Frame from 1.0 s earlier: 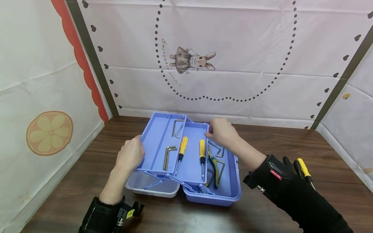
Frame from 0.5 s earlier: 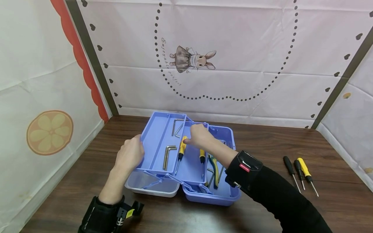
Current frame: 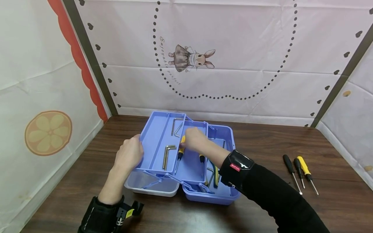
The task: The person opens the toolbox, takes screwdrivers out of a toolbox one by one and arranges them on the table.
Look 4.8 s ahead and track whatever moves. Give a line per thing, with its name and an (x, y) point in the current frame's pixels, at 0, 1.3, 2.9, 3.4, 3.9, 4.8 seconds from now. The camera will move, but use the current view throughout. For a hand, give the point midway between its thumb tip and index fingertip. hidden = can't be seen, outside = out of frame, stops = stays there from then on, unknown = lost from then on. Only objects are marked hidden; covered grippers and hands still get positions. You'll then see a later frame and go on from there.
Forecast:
yellow-handled screwdriver: (181, 152) (194, 143) (274, 155) (281, 165) stops
right hand: (176, 145) (184, 137) (264, 149) (271, 158) (271, 160) (251, 136)

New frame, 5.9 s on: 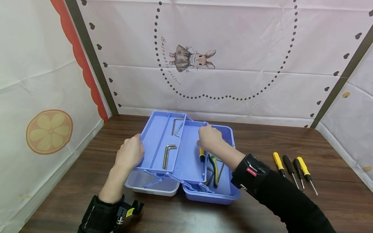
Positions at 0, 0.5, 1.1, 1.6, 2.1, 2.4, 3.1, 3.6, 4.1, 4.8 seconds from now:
yellow-handled screwdriver: (202, 157) (202, 157) (200, 154) (204, 135) (240, 133) (260, 144) (272, 163) (272, 167) (273, 168) hidden
right hand: (192, 141) (191, 141) (190, 140) (195, 123) (229, 120) (248, 132) (260, 150) (260, 154) (259, 154) (231, 150)

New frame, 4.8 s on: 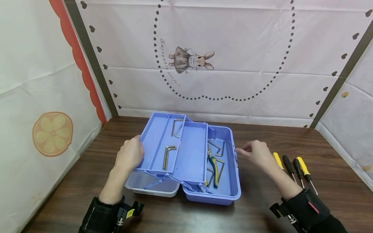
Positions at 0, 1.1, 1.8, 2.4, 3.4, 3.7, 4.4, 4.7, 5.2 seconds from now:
yellow-handled screwdriver: hidden hidden (196, 150) (196, 150) (196, 150) (196, 150) (195, 151) (194, 149) (193, 135)
right hand: (231, 150) (226, 156) (227, 156) (225, 156) (200, 138) (193, 134) (190, 137) (188, 136) (185, 127)

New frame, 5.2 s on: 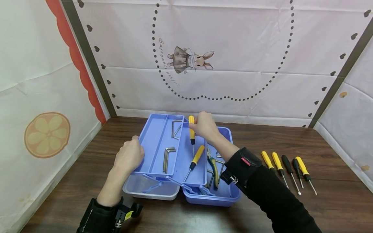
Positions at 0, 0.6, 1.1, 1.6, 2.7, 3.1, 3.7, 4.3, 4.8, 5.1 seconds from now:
yellow-handled screwdriver: (192, 136) (222, 119) (253, 143) (261, 160) (264, 165) stops
yellow-handled screwdriver: (194, 162) (194, 162) (194, 162) (194, 162) (194, 162) (194, 162) (194, 162) (193, 162) (194, 154) (197, 142)
right hand: (185, 127) (212, 110) (242, 134) (250, 150) (247, 145) (219, 142) (186, 150) (184, 150) (183, 147) (186, 136)

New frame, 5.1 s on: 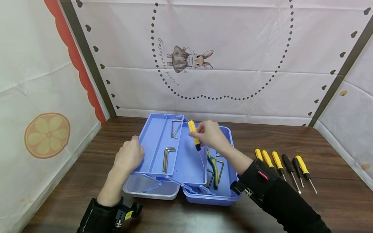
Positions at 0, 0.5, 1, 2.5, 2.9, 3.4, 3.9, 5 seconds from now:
yellow-handled screwdriver: (196, 142) (225, 133) (247, 150) (252, 160) stops
left hand: (131, 143) (132, 143) (132, 143) (131, 143) (131, 143) (131, 144) (131, 140) (129, 175)
right hand: (186, 136) (214, 127) (236, 144) (240, 150) (228, 160) (225, 167) stops

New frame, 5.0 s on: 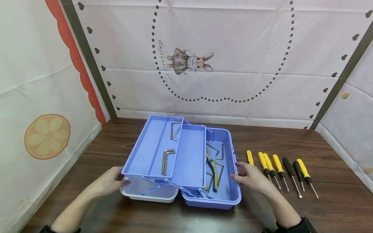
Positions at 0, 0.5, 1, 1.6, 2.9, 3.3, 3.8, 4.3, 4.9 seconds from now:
blue toolbox with white lid and pink handle: (186, 165) (185, 161) (193, 157) (203, 158) (203, 156) (207, 158) (210, 160) (211, 163) (211, 164)
left hand: (128, 176) (125, 158) (154, 140) (192, 144) (228, 162) (183, 138) (182, 143) (186, 145) (188, 146)
right hand: (225, 169) (224, 170) (225, 170) (225, 169) (222, 146) (223, 151) (226, 158) (227, 163) (226, 168)

